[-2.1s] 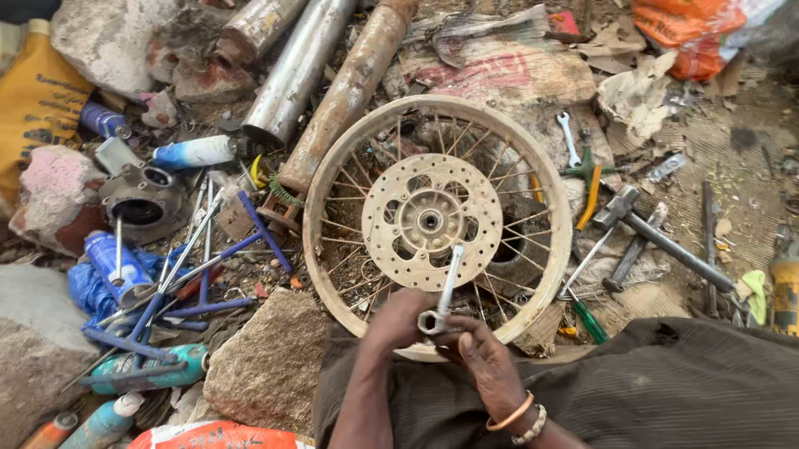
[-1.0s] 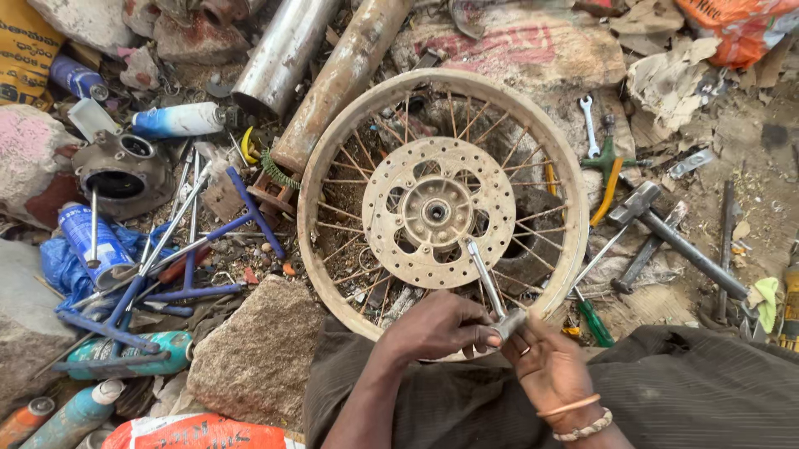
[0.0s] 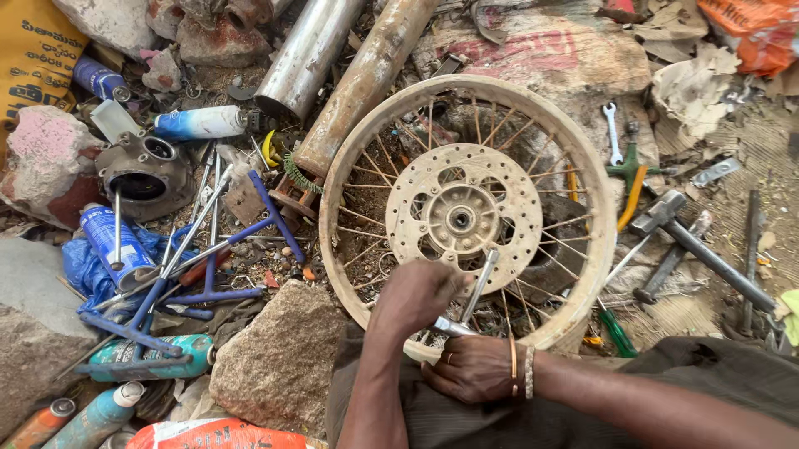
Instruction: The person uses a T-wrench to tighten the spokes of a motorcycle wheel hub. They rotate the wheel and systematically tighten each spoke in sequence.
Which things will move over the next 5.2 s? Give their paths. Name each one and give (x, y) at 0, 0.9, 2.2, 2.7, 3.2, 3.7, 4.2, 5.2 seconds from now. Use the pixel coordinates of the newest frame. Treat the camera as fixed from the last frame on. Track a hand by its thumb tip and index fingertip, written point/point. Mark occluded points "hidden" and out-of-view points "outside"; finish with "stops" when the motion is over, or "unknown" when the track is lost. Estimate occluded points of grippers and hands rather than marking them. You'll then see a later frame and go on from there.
silver T-handle socket wrench: (472, 302) (497, 219) (495, 218) (500, 328) (710, 292) (731, 321) stops
thin dark Allen key: (494, 248) hidden hidden (490, 261) (480, 258) (472, 232) (503, 247) (605, 232)
left hand: (460, 276)/(447, 282) (382, 220)/(392, 227) (380, 217)/(389, 221) (481, 259)/(493, 248) (492, 260)/(482, 242) (453, 212)/(451, 225) (475, 231)/(474, 229) (458, 381)/(456, 363)
right hand: (446, 380)/(432, 365) (463, 161)/(488, 189) (459, 172)/(470, 180) (517, 386)/(492, 370) (666, 336)/(644, 321) (480, 227)/(498, 222) (515, 282)/(515, 277) (619, 268)/(607, 247)

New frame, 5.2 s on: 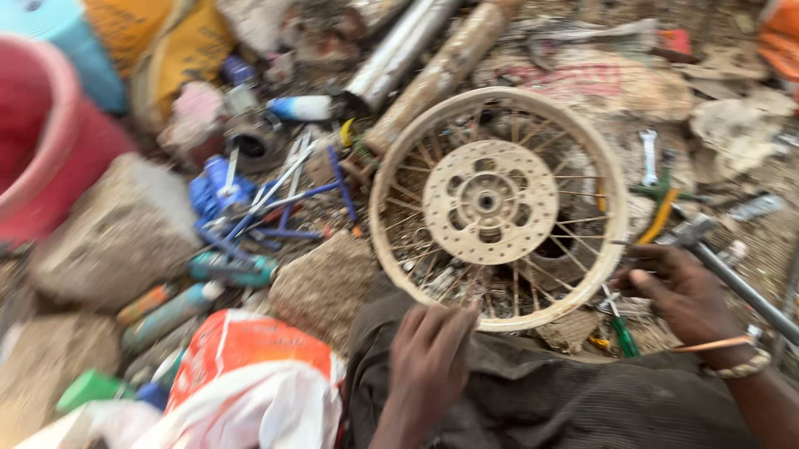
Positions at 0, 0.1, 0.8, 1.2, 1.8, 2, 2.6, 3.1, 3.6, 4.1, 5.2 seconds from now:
silver T-handle socket wrench: (753, 334) (753, 334) (753, 334) (753, 334) (753, 334) (753, 334) (753, 334) (753, 334) (753, 334) (742, 356) (514, 100)
thin dark Allen key: (627, 244) (631, 244) (562, 238) (525, 177) (527, 188) (523, 188) (523, 195) (519, 191) (508, 206) (481, 211) (532, 209)
left hand: (458, 325)/(458, 309) (376, 376)/(371, 358) (421, 270)/(419, 262) (454, 187)/(452, 184) (453, 185)/(449, 182) (454, 185)/(450, 182) (456, 186)/(452, 182) (459, 189)/(454, 181) (484, 196)/(488, 180) (466, 196)/(467, 187) (512, 195)/(508, 188)
right hand: (636, 279)/(629, 260) (641, 272)/(634, 252) (563, 247)/(560, 248) (528, 184)/(532, 182) (536, 195)/(535, 187) (539, 193)/(531, 184) (525, 192)/(543, 205) (534, 188)/(548, 181) (697, 323)/(715, 327) (728, 365)/(758, 382) (584, 167)/(590, 155)

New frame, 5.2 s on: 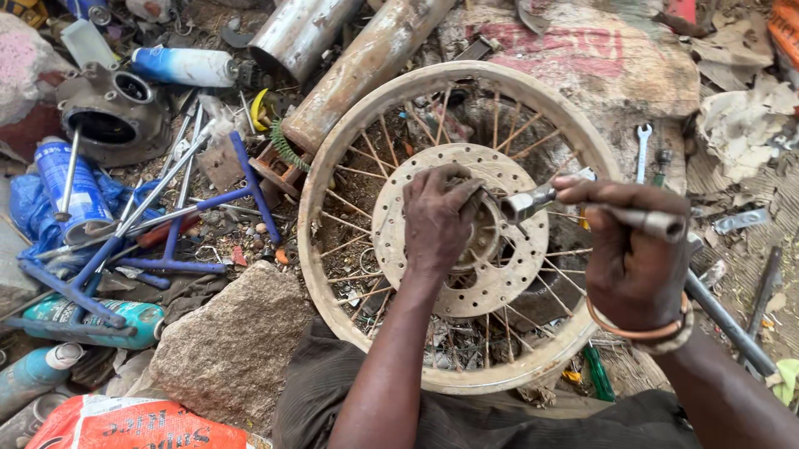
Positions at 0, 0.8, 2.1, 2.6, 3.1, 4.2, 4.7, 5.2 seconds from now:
silver T-handle socket wrench: (587, 208) (619, 207) (557, 200) (530, 194) (581, 302) (546, 281) (560, 269) (561, 268)
thin dark Allen key: (506, 217) (509, 214) (514, 217) (514, 217) (522, 230) (513, 222) stops
left hand: (483, 197)/(478, 188) (486, 198)/(483, 189) (484, 198)/(483, 189) (481, 200)/(478, 186) (502, 219)/(505, 202) (505, 219)/(502, 199) (504, 219)/(502, 201) (498, 216)/(504, 203)
right hand: (600, 208)/(613, 195) (604, 201)/(601, 194) (552, 194)/(551, 188) (545, 192)/(545, 188) (655, 269)/(550, 263) (544, 279)/(544, 260) (575, 223)/(578, 229) (586, 217)/(589, 222)

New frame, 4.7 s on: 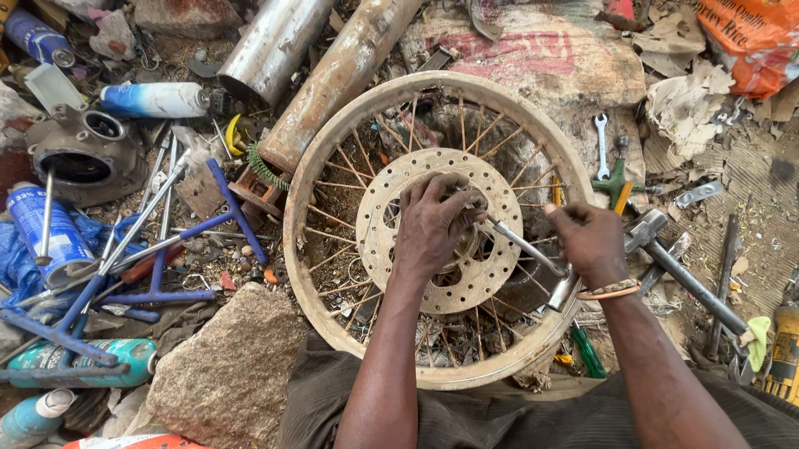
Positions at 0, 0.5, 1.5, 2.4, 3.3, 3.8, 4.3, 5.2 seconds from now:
silver T-handle socket wrench: (539, 257) (541, 255) (525, 237) (537, 191) (389, 186) (400, 208) (463, 267) (373, 194)
thin dark Allen key: (487, 217) (488, 217) (471, 198) (470, 190) (450, 192) (446, 193) (457, 207) (445, 193)
left hand: (482, 216)/(478, 199) (477, 214)/(480, 201) (505, 257)/(492, 244) (529, 355)/(538, 310) (542, 357)/(547, 319) (399, 217)/(400, 210) (472, 252)/(464, 263) (351, 187)/(348, 175)
right hand: (549, 213)/(553, 219) (558, 206)/(562, 210) (562, 234)/(557, 237) (563, 167)/(576, 169) (329, 214)/(350, 224) (360, 277)/(357, 271) (497, 297)/(498, 287) (314, 236)/(318, 241)

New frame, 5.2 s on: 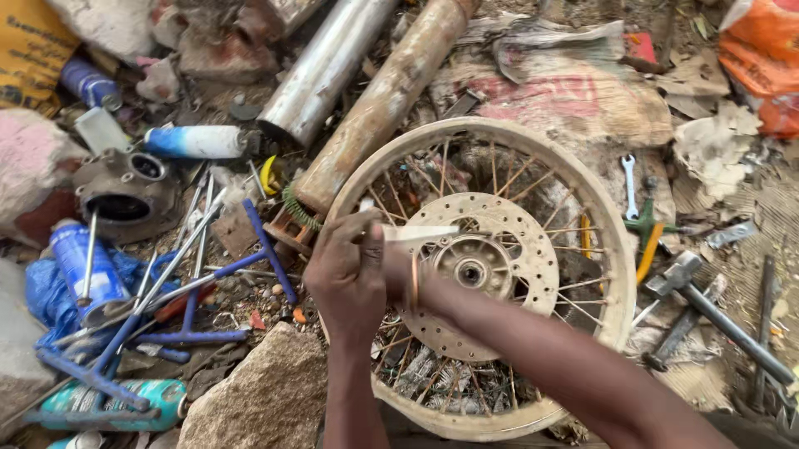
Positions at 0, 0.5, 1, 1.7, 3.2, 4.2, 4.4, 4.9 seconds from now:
silver T-handle socket wrench: (402, 233) (457, 306) (516, 317) (421, 190) (493, 161) (437, 248) (436, 247) (435, 267)
thin dark Allen key: (474, 233) (475, 242) (485, 245) (479, 224) (495, 210) (475, 229) (473, 228) (473, 236)
left hand: (384, 230)/(381, 218) (466, 275)/(461, 265) (513, 269)/(516, 270) (346, 218)/(344, 209) (385, 209)/(389, 218) (444, 265)/(441, 270) (434, 262)/(439, 264) (444, 266)/(440, 255)
right hand: (340, 272)/(343, 277) (436, 389)/(452, 362) (555, 341)/(543, 340) (365, 190)/(367, 188) (442, 128)/(481, 133) (455, 389)/(448, 375) (448, 375)/(449, 362) (385, 339)/(405, 296)

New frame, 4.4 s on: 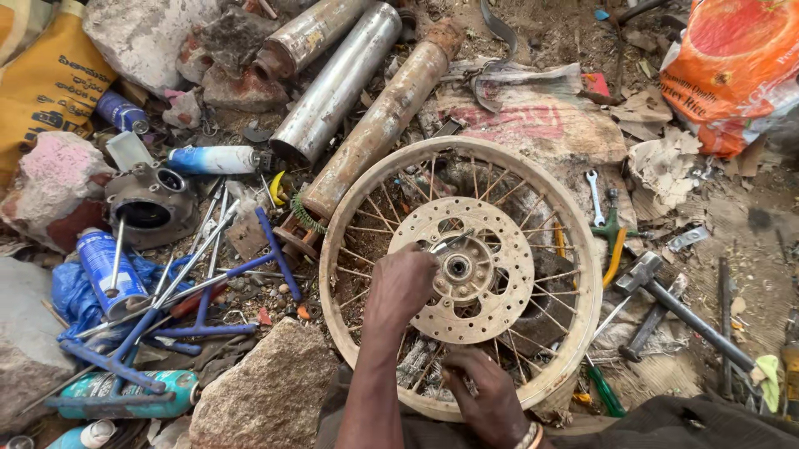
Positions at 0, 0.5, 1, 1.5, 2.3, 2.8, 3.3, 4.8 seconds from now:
silver T-handle socket wrench: (427, 256) (427, 272) (527, 304) (465, 159) (525, 310) (556, 182) (445, 302) (579, 337)
thin dark Allen key: (459, 237) (460, 243) (485, 252) (479, 220) (486, 249) (504, 226) (474, 247) hidden
left hand: (425, 269)/(431, 271) (435, 271)/(430, 263) (466, 273)/(467, 275) (354, 219)/(356, 214) (512, 285)/(515, 305) (399, 220)/(409, 227) (317, 231)/(324, 230) (448, 201)/(427, 215)
right hand: (441, 375)/(442, 363) (382, 339)/(400, 300) (548, 321)/(559, 315) (429, 144)/(429, 144) (585, 328)/(548, 325) (548, 154)/(565, 174) (432, 363)/(406, 353) (573, 380)/(564, 356)

